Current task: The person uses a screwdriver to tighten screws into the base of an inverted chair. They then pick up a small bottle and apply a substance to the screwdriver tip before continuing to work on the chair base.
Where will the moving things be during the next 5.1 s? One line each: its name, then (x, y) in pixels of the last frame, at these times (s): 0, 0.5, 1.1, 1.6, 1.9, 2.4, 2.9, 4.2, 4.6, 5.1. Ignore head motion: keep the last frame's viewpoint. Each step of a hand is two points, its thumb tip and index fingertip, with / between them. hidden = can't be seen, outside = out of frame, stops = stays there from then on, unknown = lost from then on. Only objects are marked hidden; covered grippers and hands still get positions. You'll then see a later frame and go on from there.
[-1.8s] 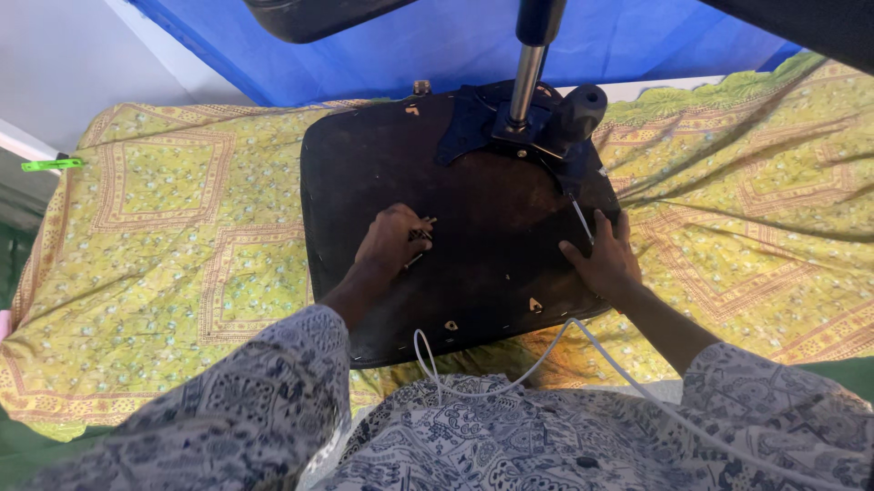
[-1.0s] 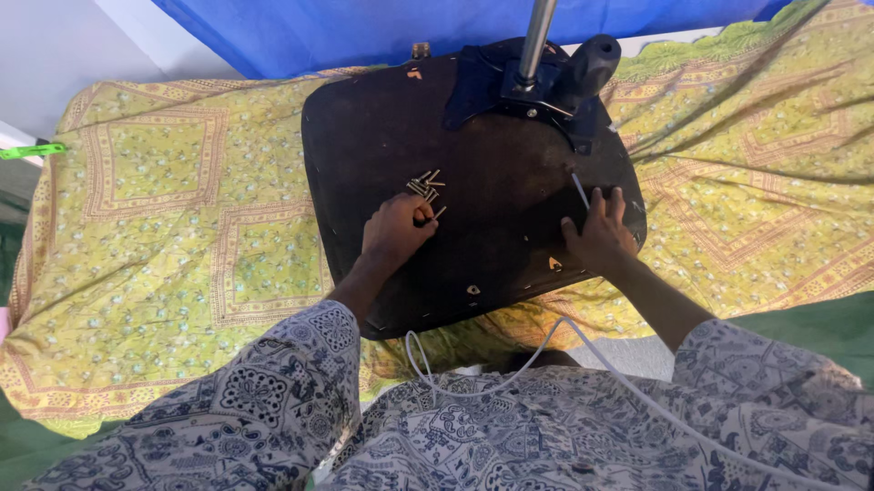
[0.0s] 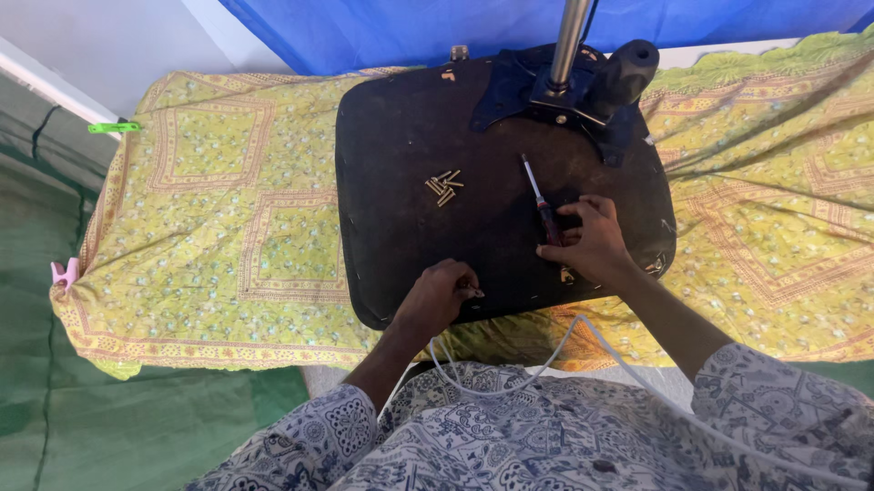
screwdriver with dark red handle: (542, 206) (535, 212) (553, 211) (541, 215) (513, 232) (509, 240) (502, 248) (514, 247) (495, 243) (487, 232)
left hand: (473, 291)/(472, 286) (482, 298)/(483, 287) (483, 301)/(475, 285) (483, 301)/(477, 285) (481, 302)/(473, 285) (481, 302)/(475, 285) (480, 308)/(479, 286) (477, 297)/(479, 287) (471, 286)/(475, 261) (481, 279)/(484, 272)
right hand: (543, 251)/(564, 211) (539, 264)/(546, 211) (559, 228)/(571, 209) (528, 222)/(543, 189) (511, 239)/(518, 204) (501, 251)/(508, 215) (488, 272)/(498, 231) (501, 263)/(509, 225) (476, 273)/(483, 236) (474, 264)/(465, 223)

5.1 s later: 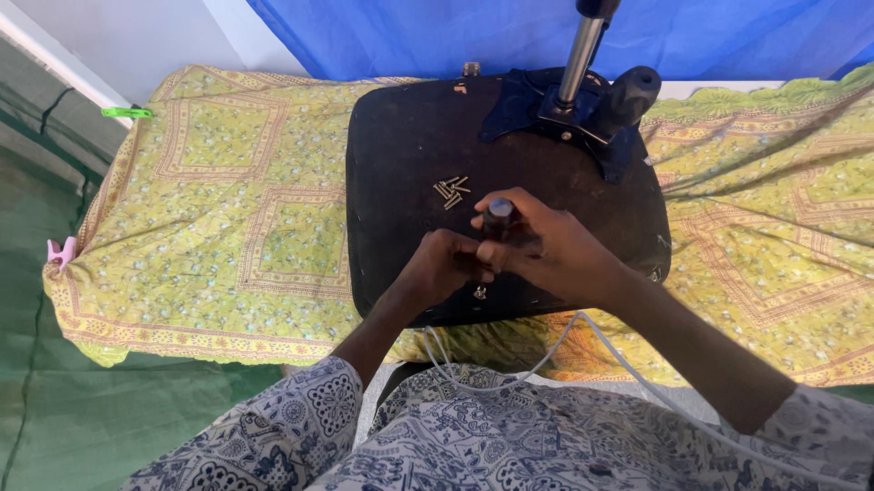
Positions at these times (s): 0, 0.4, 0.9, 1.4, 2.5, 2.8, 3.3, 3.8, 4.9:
left hand: (489, 274)/(491, 268) (489, 283)/(477, 269) (485, 266)/(488, 260) (501, 276)/(489, 243) (485, 268)/(490, 258) (491, 274)/(482, 241) (492, 272)/(488, 253) stops
right hand: (490, 249)/(483, 210) (497, 247)/(499, 221) (497, 255)/(481, 216) (492, 268)/(508, 227) (504, 258)/(487, 228) (495, 258)/(500, 219) (497, 256)/(490, 228) (498, 253)/(483, 227) (493, 258)/(486, 221)

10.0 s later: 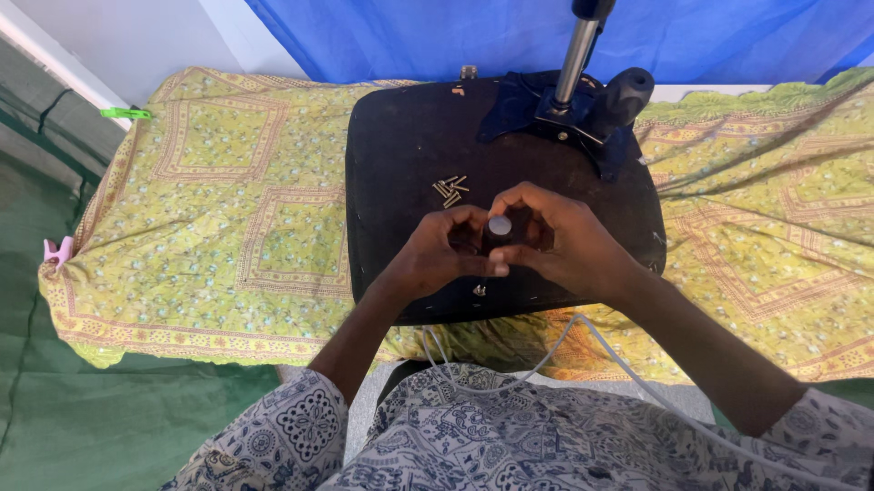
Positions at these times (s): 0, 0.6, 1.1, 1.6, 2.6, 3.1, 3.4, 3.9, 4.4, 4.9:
left hand: (498, 268)/(497, 238) (503, 276)/(503, 242) (497, 265)/(497, 239) (489, 260)/(499, 233) (494, 260)/(487, 240) (499, 262)/(488, 227) (492, 264)/(478, 230) (485, 262)/(498, 234) (502, 268)/(500, 222) (503, 268)/(493, 213)
right hand: (494, 258)/(498, 217) (490, 256)/(499, 214) (501, 247)/(488, 209) (501, 251)/(478, 214) (495, 250)/(484, 202) (495, 242)/(476, 206) (489, 243)/(464, 205) (518, 254)/(493, 203) (513, 253)/(496, 214) (498, 257)/(489, 219)

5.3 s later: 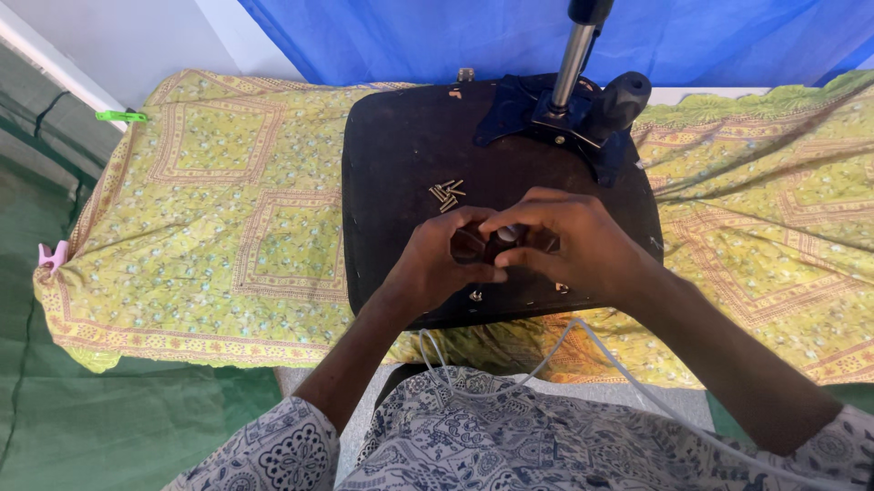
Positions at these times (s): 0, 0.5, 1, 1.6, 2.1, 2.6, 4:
left hand: (500, 276)/(499, 227) (491, 269)/(494, 241) (492, 275)/(491, 259) (490, 272)/(496, 237) (495, 267)/(491, 230) (485, 262)/(487, 224) (494, 278)/(492, 236)
right hand: (503, 267)/(485, 229) (498, 259)/(476, 224) (499, 267)/(466, 230) (495, 261)/(472, 218) (494, 261)/(480, 222) (492, 261)/(466, 226) (486, 265)/(480, 224)

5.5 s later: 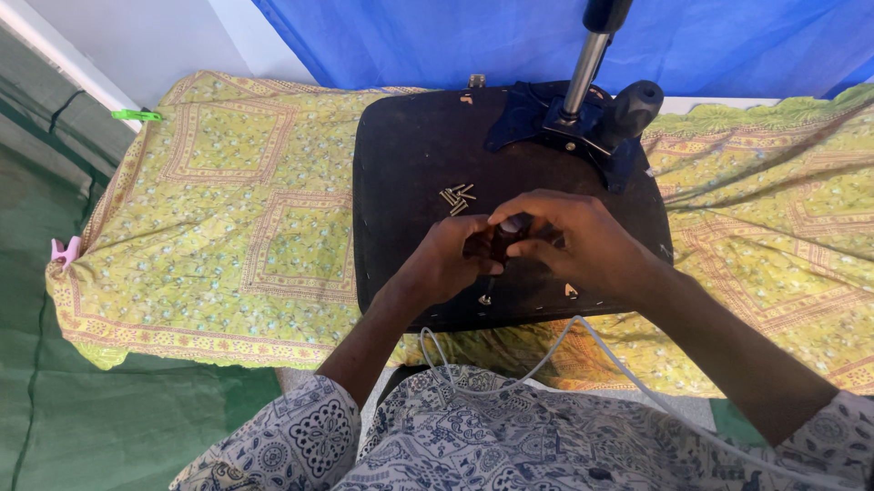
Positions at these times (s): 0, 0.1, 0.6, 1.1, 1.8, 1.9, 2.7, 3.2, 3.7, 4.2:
left hand: (505, 272)/(507, 242) (510, 281)/(506, 244) (502, 275)/(506, 240) (502, 276)/(504, 244) (510, 280)/(514, 236) (517, 286)/(513, 228) (509, 277)/(481, 192) (517, 283)/(476, 185) (512, 280)/(481, 186) (504, 275)/(492, 195)
right hand: (507, 255)/(494, 217) (506, 258)/(509, 218) (508, 258)/(490, 217) (513, 263)/(493, 225) (514, 261)/(496, 227) (510, 263)/(500, 224) (497, 267)/(506, 223) (495, 273)/(503, 231) (509, 263)/(506, 226) (510, 264)/(502, 225)

